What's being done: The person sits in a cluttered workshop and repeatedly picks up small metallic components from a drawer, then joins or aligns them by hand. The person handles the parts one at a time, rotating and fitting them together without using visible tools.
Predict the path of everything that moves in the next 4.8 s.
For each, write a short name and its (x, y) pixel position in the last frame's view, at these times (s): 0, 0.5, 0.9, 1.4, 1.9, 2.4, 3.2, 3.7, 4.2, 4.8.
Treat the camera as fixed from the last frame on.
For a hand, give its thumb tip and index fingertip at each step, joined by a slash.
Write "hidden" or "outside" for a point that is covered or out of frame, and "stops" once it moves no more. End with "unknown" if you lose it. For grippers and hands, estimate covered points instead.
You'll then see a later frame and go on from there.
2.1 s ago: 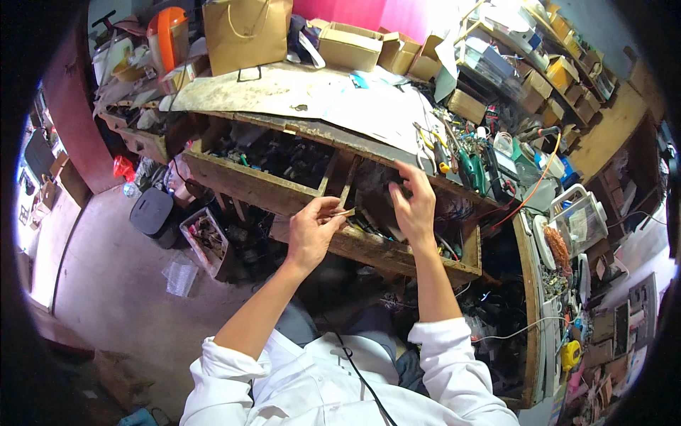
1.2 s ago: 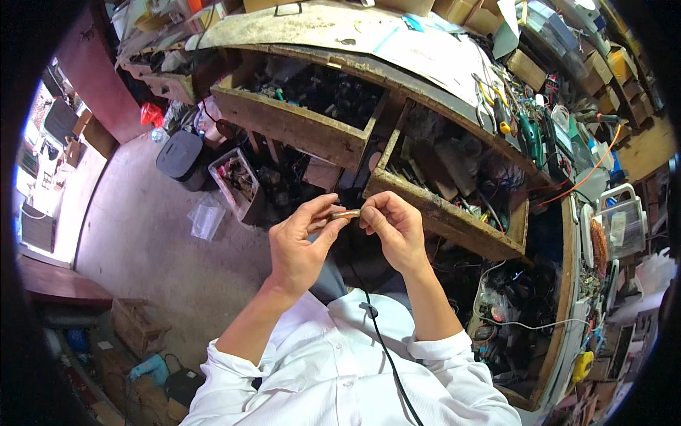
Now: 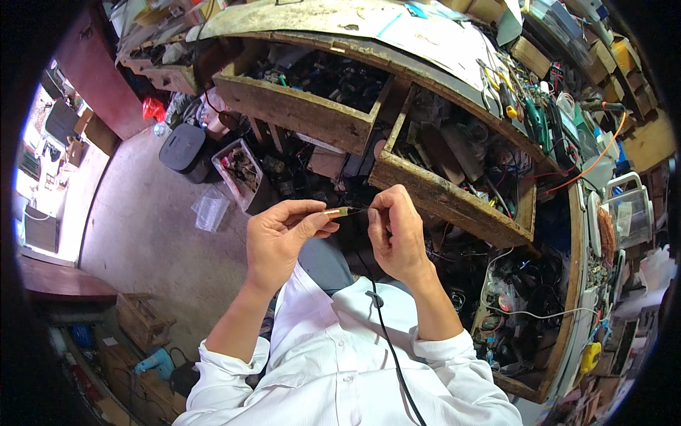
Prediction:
small copper coil component: (333, 213) (302, 206) (318, 211) (306, 209) (312, 213) (306, 207) (309, 211) (316, 214) (317, 215) (325, 222)
left hand: (323, 216)/(323, 205) (293, 208)/(294, 199) (308, 217)/(308, 203) (298, 215)/(299, 204) (300, 217)/(302, 208) (291, 207)/(297, 205) (292, 206)/(303, 211) (298, 209)/(310, 212) (299, 210)/(310, 214) (312, 224)/(314, 218)
right hand: (374, 215)/(378, 207) (390, 203)/(391, 195) (336, 219)/(334, 210) (369, 205)/(364, 210) (334, 222)/(332, 224) (352, 215)/(349, 214) (358, 210)/(356, 215) (335, 219)/(333, 218) (349, 217)/(348, 215) (344, 220)/(348, 218)

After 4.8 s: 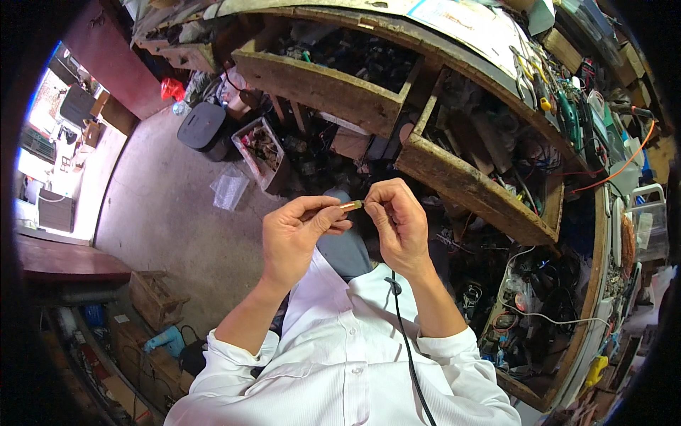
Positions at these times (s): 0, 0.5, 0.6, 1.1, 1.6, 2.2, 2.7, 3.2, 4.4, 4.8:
small copper coil component: (348, 207) (349, 206) (349, 205) (349, 205) (353, 209) (353, 209) (349, 212) stops
left hand: (334, 208)/(337, 201) (336, 215)/(332, 197) (336, 215)/(330, 192) (336, 216)/(328, 188) (341, 221)/(333, 192) (342, 217)/(333, 188) (347, 220)/(338, 187) (350, 222)/(344, 191) (344, 219)/(351, 203) (345, 220)/(348, 201)
right hand: (368, 205)/(373, 203) (374, 205)/(378, 203) (375, 205)/(378, 204) (375, 203)/(376, 191) (373, 204)/(376, 202) (381, 199)/(381, 200) (361, 216)/(364, 209) (360, 212)/(363, 207) (374, 203)/(370, 205) (359, 218)/(358, 211)

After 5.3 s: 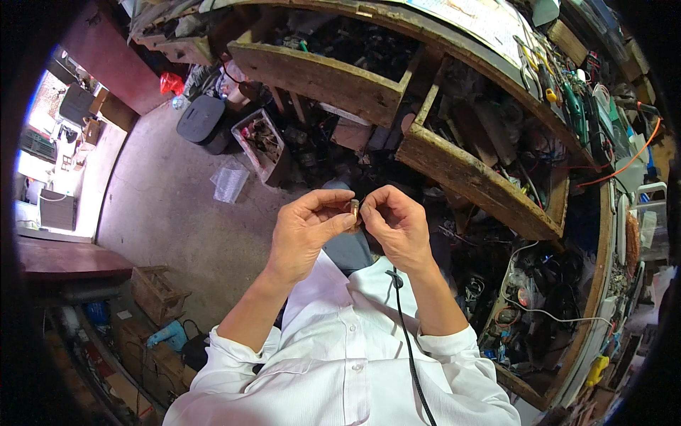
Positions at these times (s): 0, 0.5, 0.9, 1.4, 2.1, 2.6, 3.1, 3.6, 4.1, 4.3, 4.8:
small copper coil component: (354, 211) (358, 214) (358, 210) (352, 212) (353, 219) (355, 216) (352, 211) (352, 212) (351, 219) (352, 225) (355, 224)
left hand: (349, 218)/(350, 196) (347, 212)/(348, 194) (350, 214)/(351, 203) (350, 222)/(344, 205) (352, 229)/(350, 213) (350, 225)/(349, 212) (347, 218)/(345, 209) (345, 220)/(344, 208) (340, 224)/(342, 218) (341, 224)/(341, 223) (333, 218)/(336, 213)
right hand: (363, 210)/(366, 210) (369, 208)/(364, 200) (371, 209)/(363, 196) (363, 213)/(359, 198) (362, 219)/(367, 212) (380, 203)/(371, 202) (362, 215)/(359, 198) (361, 215)/(357, 199) (358, 222)/(356, 207) (360, 226)/(356, 212) (365, 224)/(359, 211)

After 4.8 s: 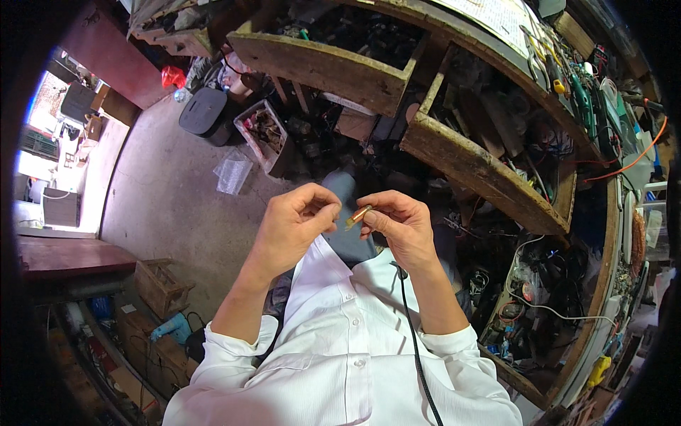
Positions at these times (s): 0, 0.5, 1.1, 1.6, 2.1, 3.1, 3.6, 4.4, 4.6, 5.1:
small copper coil component: (359, 215) (357, 215) (359, 213) (356, 214) (357, 213) (361, 210) (362, 210) (355, 208) (354, 210) (341, 217)
left hand: (335, 209)/(338, 204) (339, 230)/(341, 227) (335, 230)/(337, 222) (333, 224)/(332, 218) (328, 212)/(326, 201) (335, 208)/(333, 200) (342, 218)/(344, 215) (339, 223)/(342, 221) (338, 225)/(339, 221) (339, 225)/(336, 210)

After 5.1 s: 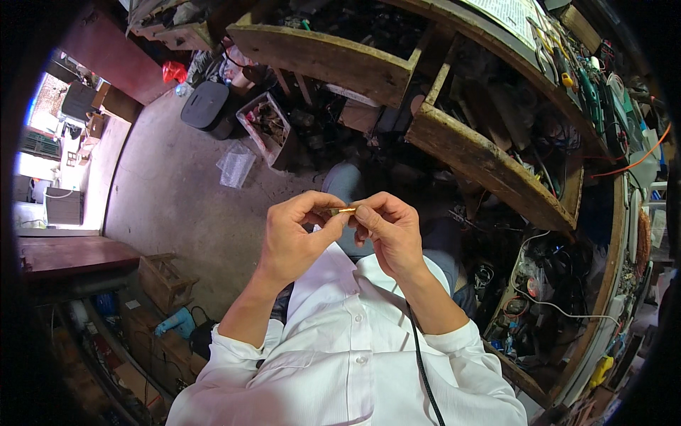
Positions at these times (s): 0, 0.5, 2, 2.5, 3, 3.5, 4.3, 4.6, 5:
small copper coil component: (345, 211) (346, 211) (349, 211) (336, 219) (342, 224) (342, 226) (326, 231) stops
left hand: (342, 220)/(340, 204) (336, 217)/(340, 203) (334, 212)/(327, 210) (327, 217)/(321, 214) (313, 202)/(317, 204) (330, 220)/(328, 215) (317, 223)/(310, 219) (317, 232)/(307, 226) (321, 241)/(312, 235)
right hand: (363, 209)/(357, 209) (364, 213)/(356, 205) (352, 221)/(351, 206) (344, 228)/(343, 218) (347, 229)/(346, 221) (340, 234)/(341, 222) (332, 238)/(338, 230) stops

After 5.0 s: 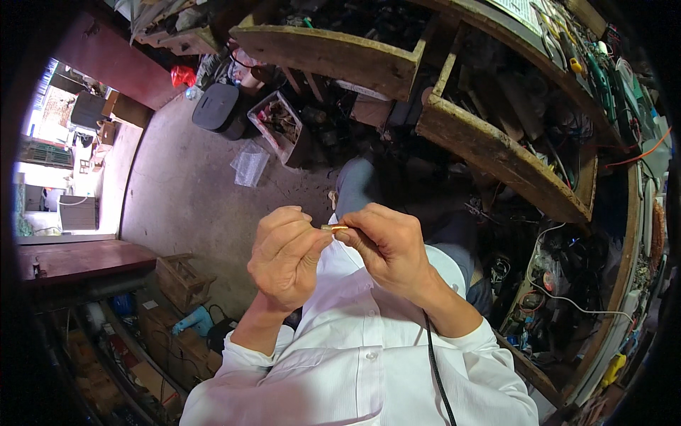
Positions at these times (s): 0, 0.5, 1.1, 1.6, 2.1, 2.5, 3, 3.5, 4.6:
small copper coil component: (336, 227) (336, 222) (337, 222) (331, 222) (343, 223) (337, 203) (346, 215) (361, 240) (327, 215)
left hand: (332, 237)/(323, 231) (326, 228)/(318, 227) (329, 231)/(324, 229) (312, 235)/(313, 228) (331, 221)/(325, 221) (328, 200)/(336, 227) (343, 220)/(345, 239) (349, 249)/(353, 276) (311, 206)/(320, 254)
right hand: (341, 234)/(345, 227) (341, 230)/(347, 220) (339, 228)/(352, 227) (337, 226)/(341, 219) (349, 233)/(353, 220) (339, 233)/(355, 224) (344, 236)/(351, 231) (360, 256)/(365, 269) (394, 197)/(389, 190)

